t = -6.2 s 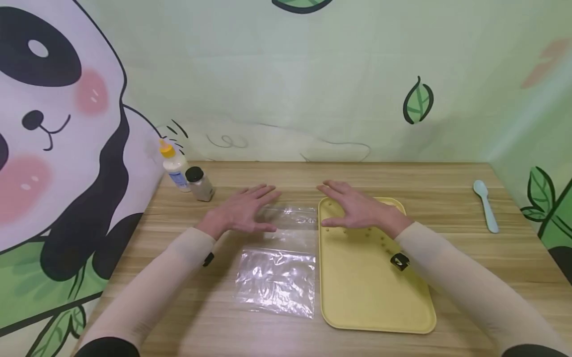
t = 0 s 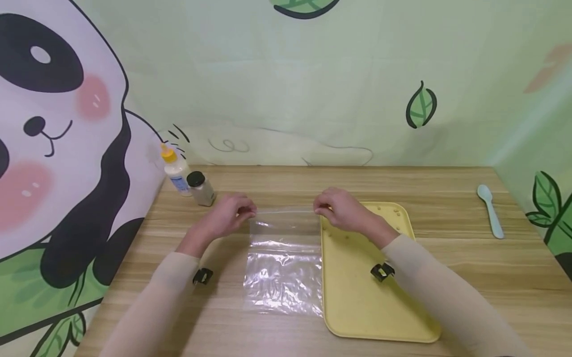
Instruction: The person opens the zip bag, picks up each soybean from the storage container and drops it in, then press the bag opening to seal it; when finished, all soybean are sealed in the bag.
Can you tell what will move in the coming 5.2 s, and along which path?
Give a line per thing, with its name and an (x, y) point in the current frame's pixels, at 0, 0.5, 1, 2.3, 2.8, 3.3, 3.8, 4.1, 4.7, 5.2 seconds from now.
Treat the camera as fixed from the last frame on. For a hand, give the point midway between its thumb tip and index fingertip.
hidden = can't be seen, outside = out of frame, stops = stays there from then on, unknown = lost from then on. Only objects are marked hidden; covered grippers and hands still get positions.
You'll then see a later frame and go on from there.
left hand: (255, 212) (254, 213) (253, 216) (250, 223) (251, 225) (250, 224) (252, 222) (256, 220) (264, 217) (266, 214)
right hand: (310, 209) (312, 209) (315, 211) (320, 220) (321, 222) (321, 220) (320, 219) (320, 218) (317, 214) (316, 213)

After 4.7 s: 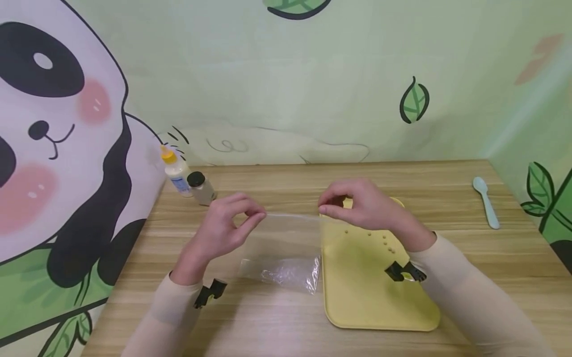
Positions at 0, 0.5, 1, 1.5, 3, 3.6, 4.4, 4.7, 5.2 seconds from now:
clear plastic zip bag: (289, 251) (292, 249) (295, 251) (297, 252) (304, 255) (305, 255) (308, 257) stops
left hand: (263, 213) (265, 210) (271, 212) (275, 216) (287, 216) (300, 216) (305, 217) (306, 219) (308, 221)

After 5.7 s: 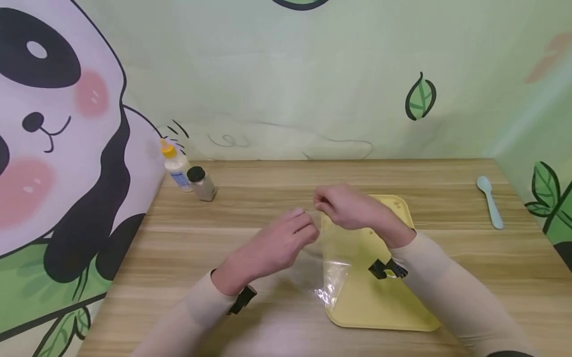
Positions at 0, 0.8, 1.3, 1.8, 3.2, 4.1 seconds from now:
clear plastic zip bag: (317, 258) (326, 257) (329, 261) (322, 258) (317, 250) (315, 249)
left hand: (306, 233) (309, 260) (307, 261) (301, 243) (302, 225) (293, 224)

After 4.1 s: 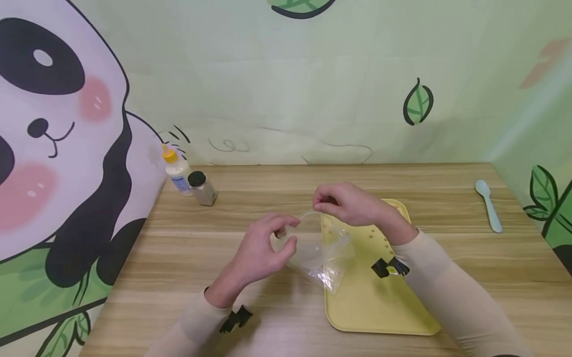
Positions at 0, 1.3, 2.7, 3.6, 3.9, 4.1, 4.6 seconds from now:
clear plastic zip bag: (315, 253) (297, 241) stops
left hand: (293, 228) (273, 214) (267, 214) stops
right hand: (310, 207) (323, 212) (333, 209) (339, 218) (341, 221) stops

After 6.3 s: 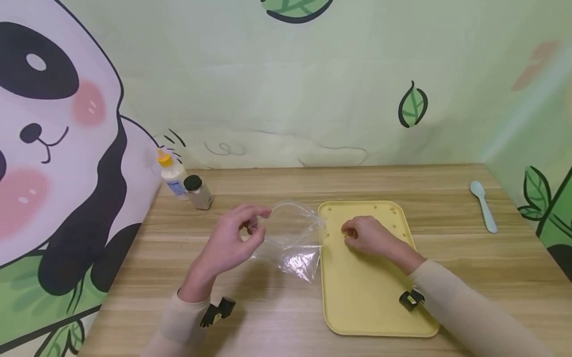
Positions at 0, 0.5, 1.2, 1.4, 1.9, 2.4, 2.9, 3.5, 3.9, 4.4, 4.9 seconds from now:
small yellow soybean: (345, 236) (345, 236) (344, 238) (345, 237) (347, 232) (348, 226) (348, 221) (348, 216) (346, 213) (344, 209) (334, 205)
right hand: (337, 231) (337, 232) (338, 234) (339, 234) (340, 228) (341, 223) (341, 218) (341, 215) (340, 212) (338, 209) (329, 205)

